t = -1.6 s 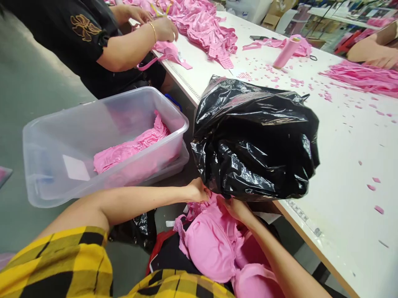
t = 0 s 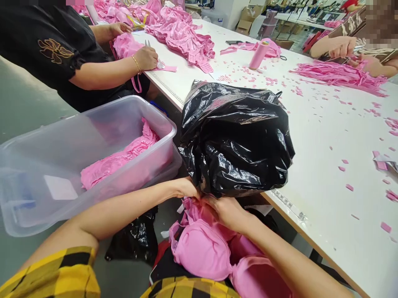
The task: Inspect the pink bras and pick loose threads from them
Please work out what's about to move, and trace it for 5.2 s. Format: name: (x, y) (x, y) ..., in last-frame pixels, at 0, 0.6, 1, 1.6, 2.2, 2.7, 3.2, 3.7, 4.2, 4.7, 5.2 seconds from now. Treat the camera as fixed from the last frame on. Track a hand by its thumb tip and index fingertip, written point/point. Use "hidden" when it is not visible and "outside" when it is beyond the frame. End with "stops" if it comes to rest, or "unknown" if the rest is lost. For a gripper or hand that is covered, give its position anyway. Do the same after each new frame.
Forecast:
pink bra: (225, 228) (225, 224) (229, 228) (233, 222) (232, 223) (234, 221) (234, 221) (238, 221) (238, 225) (242, 225) (247, 227)
left hand: (201, 200)/(201, 197) (205, 213)/(204, 211) (202, 214)/(206, 217) (205, 207)/(204, 206) (200, 208)/(204, 204) (200, 215)/(205, 217) (202, 217)/(204, 214) (204, 218)/(204, 218) (206, 215)/(207, 214) (210, 216)/(208, 213) (210, 220)/(212, 223)
right hand: (207, 206)/(200, 205) (217, 213)/(210, 214) (211, 208)/(211, 212) (211, 211)/(208, 214) (201, 211)/(198, 209) (205, 215)/(202, 216) (212, 212)/(209, 216) (206, 217)/(204, 220) (213, 218)/(211, 220) (213, 219)/(210, 220) (213, 224)/(210, 231)

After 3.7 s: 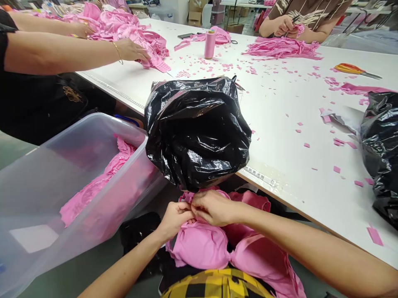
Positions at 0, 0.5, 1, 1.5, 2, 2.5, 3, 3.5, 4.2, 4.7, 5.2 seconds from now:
pink bra: (228, 209) (229, 212) (233, 211) (234, 211) (234, 213) (229, 211) (231, 216) (232, 216) (229, 218) (231, 219) (233, 221)
left hand: (196, 217)/(197, 217) (199, 213)/(199, 211) (201, 213)/(200, 211) (201, 217)/(204, 220) (208, 220)/(207, 215) (204, 214)/(203, 214) (216, 221)/(216, 204) (216, 219)/(218, 207) (214, 223)/(217, 204) (213, 225)/(210, 213) unknown
right hand: (197, 216)/(196, 219) (205, 213)/(204, 216) (206, 214)/(205, 216) (204, 220)/(203, 228) (210, 222)/(211, 231) (228, 204)/(231, 212) (228, 204)/(230, 211) (232, 198)/(227, 201) (230, 209)/(229, 214) (224, 207)/(224, 215) (214, 209)/(217, 216)

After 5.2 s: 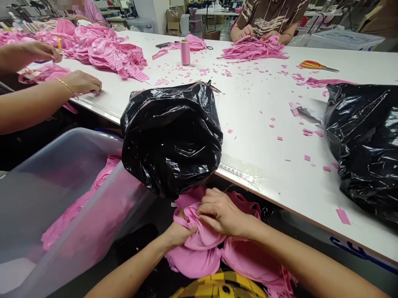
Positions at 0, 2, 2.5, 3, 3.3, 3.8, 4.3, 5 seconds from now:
pink bra: (218, 222) (217, 225) (219, 224) (219, 218) (219, 217) (221, 212) (222, 207) (223, 215)
right hand: (198, 213)/(202, 219) (213, 212)/(215, 219) (207, 213)/(211, 222) (218, 206)/(218, 207) (221, 204)/(220, 200) (220, 205)/(220, 197) (218, 206)/(221, 209) (204, 218)/(204, 213)

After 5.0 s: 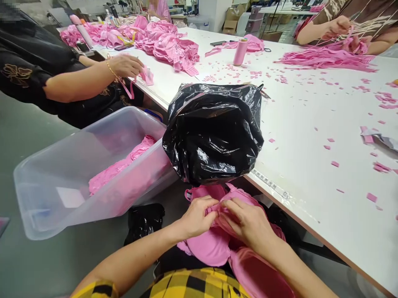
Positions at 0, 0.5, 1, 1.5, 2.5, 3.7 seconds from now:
pink bra: (241, 217) (242, 229) (242, 237) (239, 237) (237, 228) (230, 225)
left hand: (214, 212)/(217, 216) (221, 215)/(224, 201) (220, 215)/(224, 196) (220, 211)/(224, 200) (215, 213)/(218, 204) (221, 217)/(218, 212)
right hand: (221, 212)/(221, 208) (225, 206)/(223, 208) (225, 217)/(226, 211) (229, 211)/(232, 214) (226, 201)/(225, 207) (239, 217)/(236, 217)

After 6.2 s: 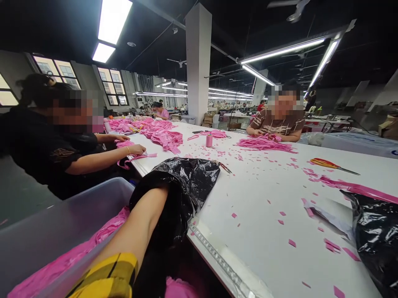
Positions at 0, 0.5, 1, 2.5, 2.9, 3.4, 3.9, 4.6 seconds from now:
small black plastic bag: hidden hidden (175, 202) (194, 204) stops

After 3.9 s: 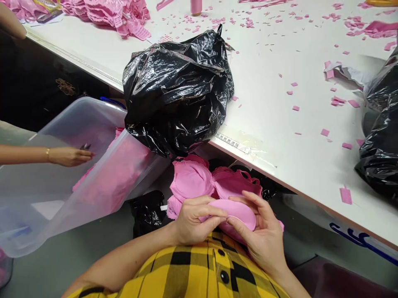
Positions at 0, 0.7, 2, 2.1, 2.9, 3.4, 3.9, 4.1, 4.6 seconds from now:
pink bra: (213, 182) (213, 182) (213, 182) (213, 182) (216, 189) (218, 188) (224, 195) (230, 202) (223, 205)
pink oval bra pad: (231, 214) (230, 216) (220, 221) (223, 222) (253, 207) (264, 199) (286, 205) (307, 223) (262, 238)
left hand: (223, 218)/(230, 213) (223, 215)/(228, 214) (219, 224)/(225, 223) (222, 225)/(228, 225) (224, 217)/(230, 217) (243, 191)/(245, 191) (240, 183)/(243, 185) (239, 201)/(242, 206) (236, 230)/(243, 236)
right hand: (230, 216)/(239, 195) (233, 217)/(225, 210) (224, 226)/(218, 234) (227, 227)/(220, 233) (266, 216)/(253, 208) (276, 208)/(265, 203) (299, 218)/(288, 205) (328, 245)/(317, 223) (283, 262)/(267, 246)

